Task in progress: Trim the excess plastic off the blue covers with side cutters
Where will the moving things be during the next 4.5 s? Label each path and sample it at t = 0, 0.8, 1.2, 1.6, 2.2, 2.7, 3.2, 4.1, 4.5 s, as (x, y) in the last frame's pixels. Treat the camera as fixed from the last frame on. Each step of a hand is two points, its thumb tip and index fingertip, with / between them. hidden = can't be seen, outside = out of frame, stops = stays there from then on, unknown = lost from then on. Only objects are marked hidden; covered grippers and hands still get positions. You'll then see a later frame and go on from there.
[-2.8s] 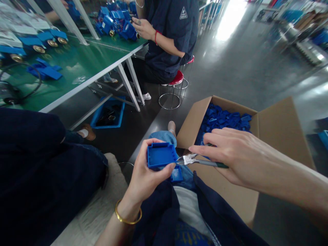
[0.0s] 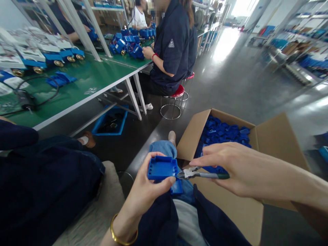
blue plastic cover: (163, 168) (162, 170) (162, 170) (161, 170) (156, 170) (148, 163) (162, 164) (167, 167) (166, 167)
green-handled side cutters: (199, 173) (197, 175) (196, 174) (196, 175) (190, 176) (187, 153) (183, 149) (189, 169) (187, 169)
left hand: (177, 175)/(165, 159) (173, 177)/(164, 160) (173, 177)/(163, 160) (172, 178)/(163, 160) (171, 175)/(160, 160) (161, 165)/(149, 153) (171, 171)/(153, 155) (172, 162)/(177, 160) (171, 162)/(176, 161)
right hand: (206, 172)/(197, 174) (205, 174)/(202, 180) (203, 173)/(202, 180) (203, 174)/(199, 181) (199, 177)/(193, 178) (185, 163)/(181, 159) (173, 155)/(168, 155) (197, 174)/(185, 161) (196, 174)/(184, 161)

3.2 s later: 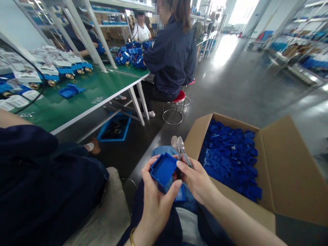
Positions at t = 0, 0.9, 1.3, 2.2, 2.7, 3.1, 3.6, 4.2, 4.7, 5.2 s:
blue plastic cover: (164, 169) (170, 172) (169, 172) (169, 173) (169, 174) (171, 175) (172, 176) (176, 192) (154, 198) (156, 195)
green-handled side cutters: (184, 155) (192, 175) (189, 175) (189, 176) (189, 176) (189, 177) (190, 178) (195, 171) (191, 167) (182, 176)
left hand: (173, 177)/(156, 161) (175, 168)/(179, 166) (173, 168)/(179, 167) (172, 170)/(177, 166) (172, 170)/(177, 167) (171, 172)/(174, 167) (171, 173)/(174, 169) (178, 178)/(183, 177) (164, 187)/(166, 183) (165, 185)/(170, 184)
right hand: (175, 161)/(171, 161) (199, 180)/(187, 166) (198, 180)/(186, 167) (196, 180)/(187, 168) (196, 181)/(187, 169) (196, 181)/(188, 170) (197, 183)/(186, 172) (193, 175)/(188, 162) (187, 175)/(183, 174) (180, 189)/(174, 180)

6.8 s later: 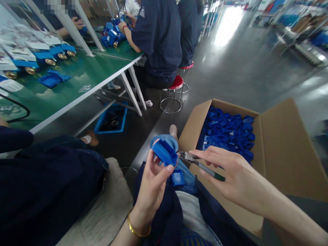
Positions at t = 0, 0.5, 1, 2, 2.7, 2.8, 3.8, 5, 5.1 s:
blue plastic cover: (165, 153) (164, 156) (164, 156) (164, 157) (165, 161) (165, 161) (166, 160) (170, 166) (171, 167)
green-handled side cutters: (198, 162) (196, 173) (195, 175) (196, 177) (198, 183) (198, 183) (198, 182) (200, 188) (202, 189)
left hand: (174, 163)/(164, 145) (174, 168)/(161, 144) (174, 169)/(157, 143) (175, 172)/(157, 142) (176, 179)/(155, 141) (175, 179)/(155, 141) (175, 178)/(160, 144) (178, 185)/(165, 145) (178, 187)/(167, 147)
right hand: (201, 168)/(189, 155) (202, 180)/(186, 168) (205, 181)/(186, 171) (204, 183)/(186, 172) (205, 189)/(188, 178) (204, 189)/(187, 179) (207, 187)/(189, 175) (203, 197)/(187, 184) (204, 199)/(188, 189)

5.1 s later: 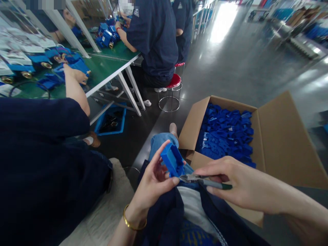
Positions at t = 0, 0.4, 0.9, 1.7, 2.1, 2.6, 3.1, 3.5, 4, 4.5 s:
blue plastic cover: (172, 161) (169, 158) (166, 154) (166, 155) (166, 155) (166, 155) (166, 155) (166, 156) (167, 157) (169, 160)
green-handled side cutters: (202, 180) (200, 179) (194, 174) (193, 176) (194, 176) (196, 176) (198, 176) (198, 177) (198, 178) (199, 182)
left hand: (180, 179)/(167, 142) (176, 175)/(165, 140) (174, 169)/(164, 139) (175, 171)/(162, 139) (175, 173)/(161, 139) (176, 171)/(160, 140) (177, 173)/(161, 139) (177, 172)/(161, 139) (178, 174)/(162, 140) (178, 179)/(165, 141)
right hand: (204, 188)/(189, 181) (203, 189)/(186, 185) (197, 185)/(183, 169) (198, 185)/(183, 171) (200, 185)/(185, 174) (203, 182)/(187, 170) (205, 182)/(188, 170) (205, 181)/(188, 170) (205, 183)/(187, 170) (201, 187)/(187, 184)

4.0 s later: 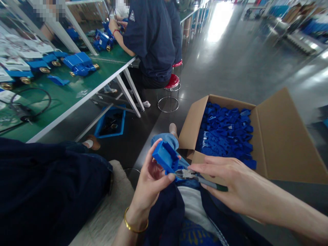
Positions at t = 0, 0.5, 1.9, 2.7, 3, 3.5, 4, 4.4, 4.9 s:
blue plastic cover: (166, 157) (168, 160) (164, 151) (167, 149) (166, 149) (164, 148) (154, 145) (145, 145) (145, 152)
green-handled side cutters: (197, 177) (198, 181) (192, 155) (187, 145) (187, 146) (188, 138) (195, 134) (184, 161) (177, 173)
left hand: (177, 174)/(160, 140) (177, 179)/(163, 142) (173, 159)/(162, 142) (176, 159)/(159, 138) (177, 159)/(157, 138) (174, 158)/(152, 139) (162, 150)/(154, 142) (158, 151)/(134, 137) (162, 156)/(131, 145)
right hand: (205, 182)/(186, 170) (200, 186)/(187, 183) (188, 162)/(185, 156) (179, 159)/(179, 152) (180, 159)/(180, 153) (181, 154)/(183, 146) (192, 141)/(191, 135) (186, 180)/(179, 164) (184, 201)/(176, 181)

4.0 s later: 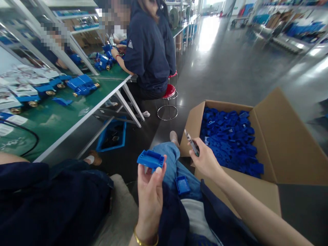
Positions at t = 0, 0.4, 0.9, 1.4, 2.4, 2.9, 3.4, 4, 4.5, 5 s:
blue plastic cover: (151, 160) (142, 162) (141, 170) (132, 163) (121, 156) (72, 129) (56, 129) (34, 128) stops
blue plastic cover: (182, 185) (182, 185) (182, 185) (182, 185) hidden hidden hidden hidden (165, 160) (169, 171)
green-handled side cutters: (192, 143) (182, 174) (174, 187) (193, 148) hidden hidden hidden hidden (175, 159) (189, 157)
left hand: (159, 164)/(151, 156) (155, 166)/(132, 153) (160, 170)/(128, 163) (149, 161)/(122, 156) (121, 156)/(116, 155) (62, 124)/(62, 125) unknown
right hand: (189, 151)/(188, 145) (185, 194)/(177, 177) (182, 218)/(174, 197) (187, 160)/(188, 152) (127, 164)/(123, 154) unknown

